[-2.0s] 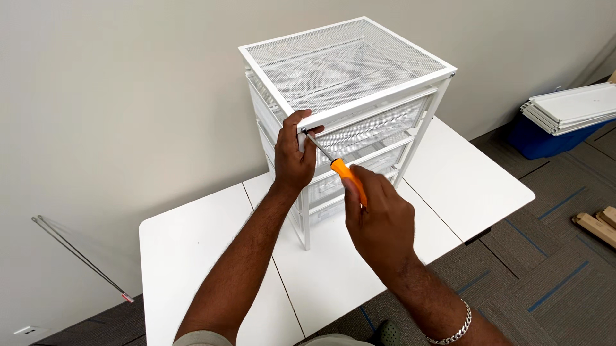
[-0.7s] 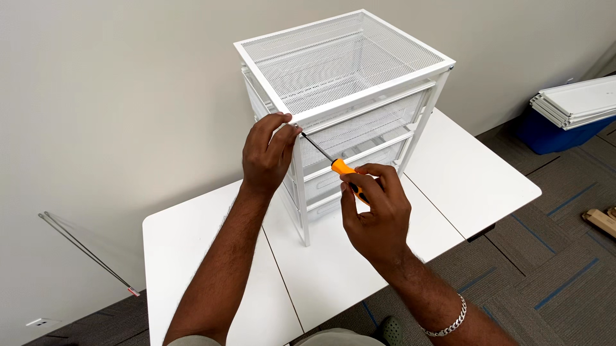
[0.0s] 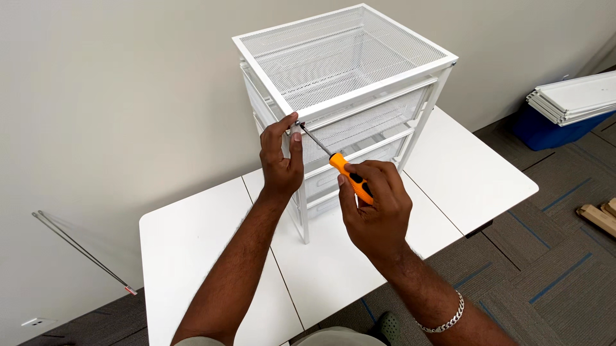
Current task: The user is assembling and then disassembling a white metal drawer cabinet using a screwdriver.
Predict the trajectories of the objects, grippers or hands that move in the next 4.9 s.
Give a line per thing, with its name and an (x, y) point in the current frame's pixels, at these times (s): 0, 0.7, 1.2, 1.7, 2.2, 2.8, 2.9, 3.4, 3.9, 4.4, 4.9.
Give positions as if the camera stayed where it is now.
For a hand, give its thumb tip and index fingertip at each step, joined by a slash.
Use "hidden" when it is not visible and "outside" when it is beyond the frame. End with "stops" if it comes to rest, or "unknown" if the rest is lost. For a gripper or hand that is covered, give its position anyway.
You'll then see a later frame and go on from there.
orange-handled screwdriver: (340, 163) (331, 166) (334, 163) (334, 163) (333, 164) (336, 161) (336, 160) (339, 163) (398, 183) (450, 219) (470, 233)
left hand: (294, 134)/(296, 116) (290, 128)/(295, 117) (291, 129)/(294, 117) (290, 129)/(294, 118) (290, 129)/(293, 117) (292, 129)/(295, 117) (291, 129)/(295, 117) (294, 128)/(302, 120) (339, 138)/(340, 133) (401, 202)/(401, 200) (425, 214)/(424, 212)
right hand: (345, 175)/(348, 167) (342, 177)/(343, 167) (342, 178)/(347, 163) (339, 175)/(345, 156) (340, 176)/(345, 164) (343, 176)/(343, 162) (345, 179)/(336, 168) (350, 182)/(339, 172) (412, 193)/(408, 185) (465, 223)/(452, 226) (480, 237)/(467, 240)

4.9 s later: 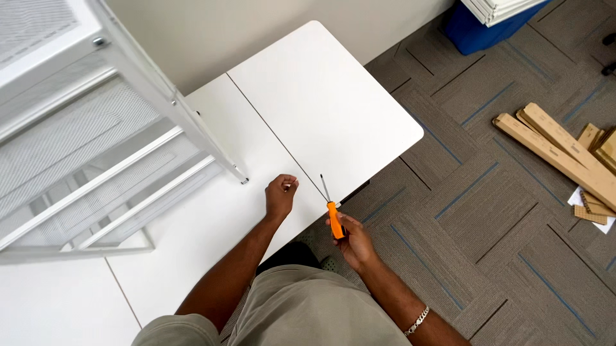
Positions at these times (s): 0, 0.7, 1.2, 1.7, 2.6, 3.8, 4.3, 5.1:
orange-handled screwdriver: (332, 208) (350, 180) (353, 181) (342, 188) (201, 94) (201, 98) (156, 99) (143, 100)
small metal screw: (98, 42) (98, 42) (98, 42) (98, 42) (98, 42) (110, 35) (74, 44) (44, 53)
left hand: (295, 183)/(295, 180) (305, 131)/(305, 129) (292, 153)/(288, 140) (184, 117)/(125, 100) (138, 46)/(114, 4) (135, 46)/(109, 4) (124, 46)/(108, 7) (130, 43)/(102, 0)
right hand: (339, 213)/(330, 215) (356, 183)/(350, 188) (362, 186)/(356, 188) (353, 193)/(345, 195) (227, 103)/(210, 103) (232, 108)/(199, 110) (188, 127)/(154, 95) (139, 118)/(187, 67)

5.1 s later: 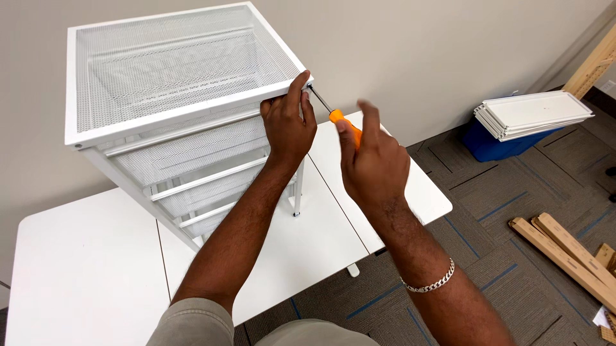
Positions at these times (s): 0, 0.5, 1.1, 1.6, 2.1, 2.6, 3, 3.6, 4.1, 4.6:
right hand: (340, 123)/(361, 107) (335, 124)/(355, 105) (343, 130)/(355, 139) (335, 127)/(359, 105) (342, 136)/(341, 111) (344, 128)/(344, 120) (351, 130)/(360, 117) (343, 129)/(352, 133) stops

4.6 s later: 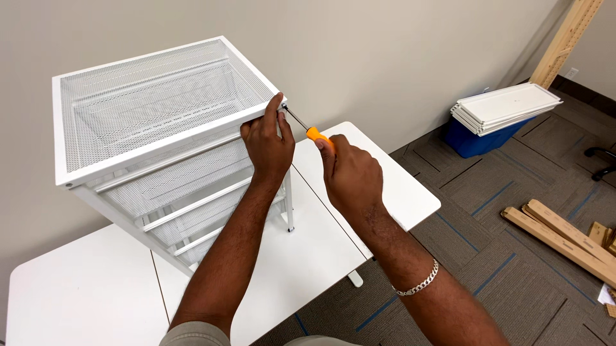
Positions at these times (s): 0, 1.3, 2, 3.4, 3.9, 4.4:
orange-handled screwdriver: (314, 134) (315, 136) (311, 134) (315, 144) (350, 154) (379, 184)
left hand: (280, 116)/(280, 94) (283, 116)/(282, 96) (285, 116)/(283, 94) (290, 110)/(288, 94) (292, 108)/(289, 99) (309, 162)/(307, 152)
right hand: (318, 144)/(330, 149) (320, 152)/(315, 145) (316, 146)/(314, 132) (319, 159)/(324, 146) (353, 164)/(359, 155) (386, 185)/(382, 186)

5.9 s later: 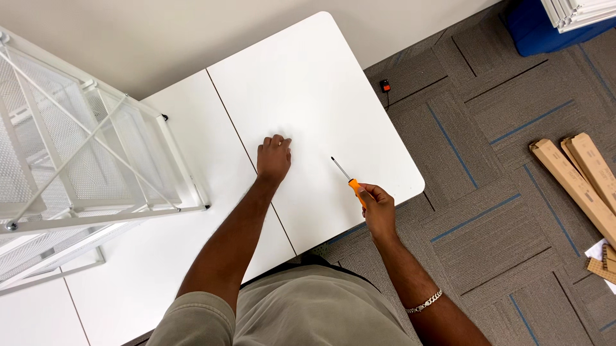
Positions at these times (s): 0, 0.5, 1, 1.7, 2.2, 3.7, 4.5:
orange-handled screwdriver: (353, 184) (357, 186) (357, 187) (347, 164) (195, 63) outside outside
white metal mesh drawer cabinet: (77, 163) (77, 163) (77, 163) (77, 163) (77, 163) (14, 139) (14, 152)
left hand: (287, 150)/(288, 143) (284, 146)/(287, 144) (285, 149)/(286, 147) (245, 172)/(242, 156) outside outside outside
right hand: (360, 190)/(357, 186) (363, 193)/(361, 188) (363, 193)/(360, 190) (349, 172)/(336, 164) (170, 53)/(170, 74) outside outside

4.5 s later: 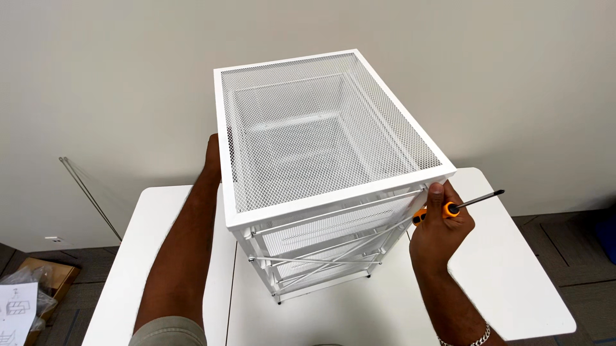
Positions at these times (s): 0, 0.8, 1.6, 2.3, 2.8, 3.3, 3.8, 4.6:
orange-handled screwdriver: (452, 209) (395, 91) (390, 82) (486, 171) (494, 203) (493, 234) (410, 309) (291, 260)
white metal mesh drawer cabinet: (322, 183) (328, 188) (316, 190) (342, 176) (352, 176) (347, 167) stops
left hand: (238, 140)/(239, 129) (244, 269)/(248, 252) (218, 245)/(229, 236) (221, 113)/(233, 116) (246, 96)/(255, 94) (230, 123)/(234, 114) (268, 194)/(252, 158) (253, 188)/(265, 165)
right hand: (439, 183)/(430, 211) (379, 89)/(370, 80) (373, 84)/(374, 90) (482, 151)/(481, 153) (492, 181)/(490, 184) (490, 213)/(487, 207) (413, 319)/(408, 305) (307, 269)/(284, 259)

